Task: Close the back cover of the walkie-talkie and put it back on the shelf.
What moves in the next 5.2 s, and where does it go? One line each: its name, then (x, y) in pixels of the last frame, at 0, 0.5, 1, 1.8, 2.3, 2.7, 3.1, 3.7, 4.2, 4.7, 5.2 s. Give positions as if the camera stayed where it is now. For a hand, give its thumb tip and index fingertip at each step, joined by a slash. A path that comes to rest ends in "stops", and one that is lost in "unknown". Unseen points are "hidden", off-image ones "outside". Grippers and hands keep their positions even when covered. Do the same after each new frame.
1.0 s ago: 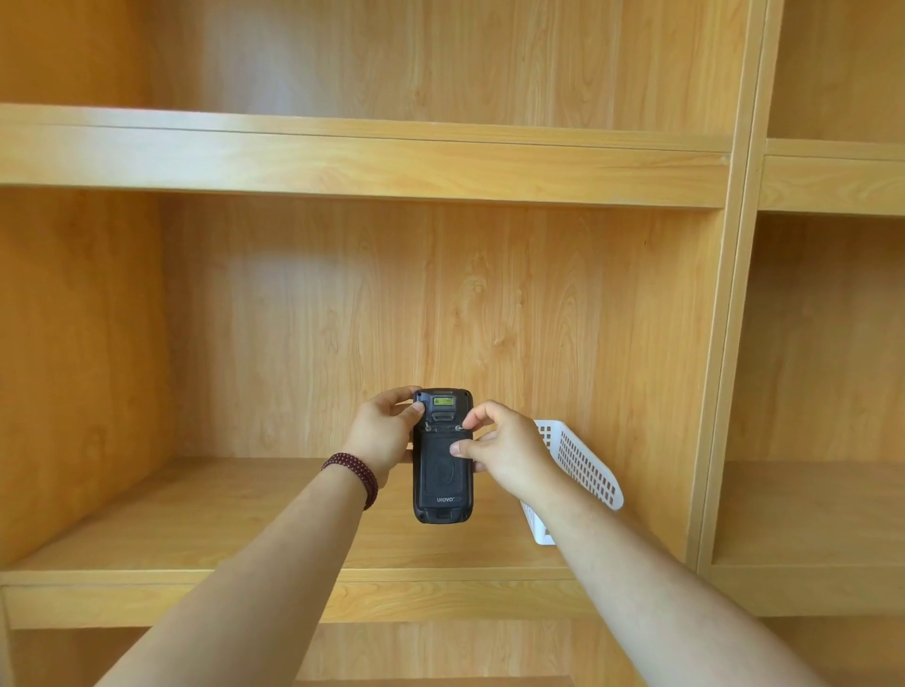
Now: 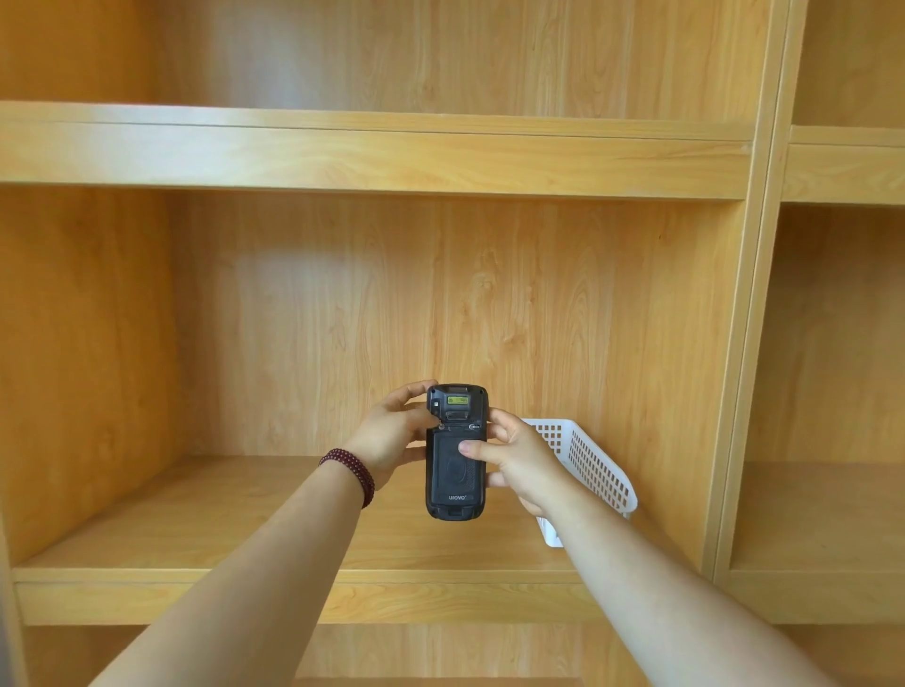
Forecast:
left hand: (438, 416)/(442, 390) (440, 425)/(448, 392) (436, 431)/(454, 402) (437, 434)/(454, 408) (457, 432)/(451, 400) (456, 428)/(446, 402) (452, 453)/(442, 404) (451, 479)/(437, 398) (452, 440)/(448, 434) (454, 464)/(448, 429) (446, 465)/(440, 446)
right hand: (459, 446)/(462, 415) (460, 450)/(462, 417) (464, 447)/(460, 417) (464, 449)/(458, 418) (465, 442)/(462, 413) (464, 428)/(458, 410) (461, 461)/(455, 432) (466, 475)/(456, 421) (464, 452)/(457, 436) (463, 439)/(456, 436) (459, 463)/(451, 444)

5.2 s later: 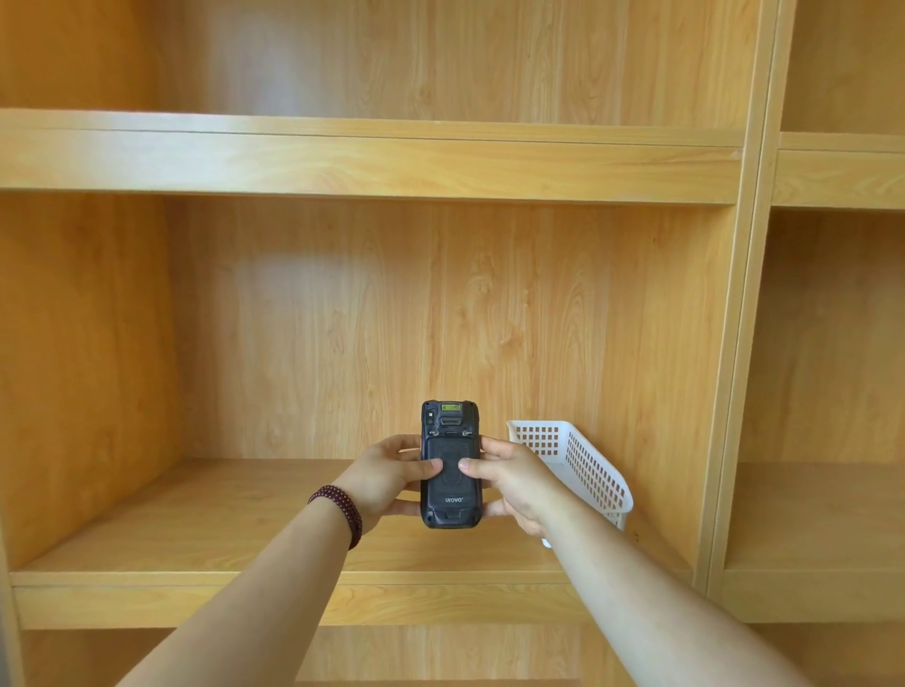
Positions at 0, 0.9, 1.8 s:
black handheld walkie-talkie: (450, 463) (436, 477) (438, 497)
left hand: (443, 467)/(438, 448) (431, 469)/(422, 475) (432, 489)/(419, 500)
right hand: (456, 465)/(449, 446) (436, 471)/(448, 478) (444, 487)/(461, 496)

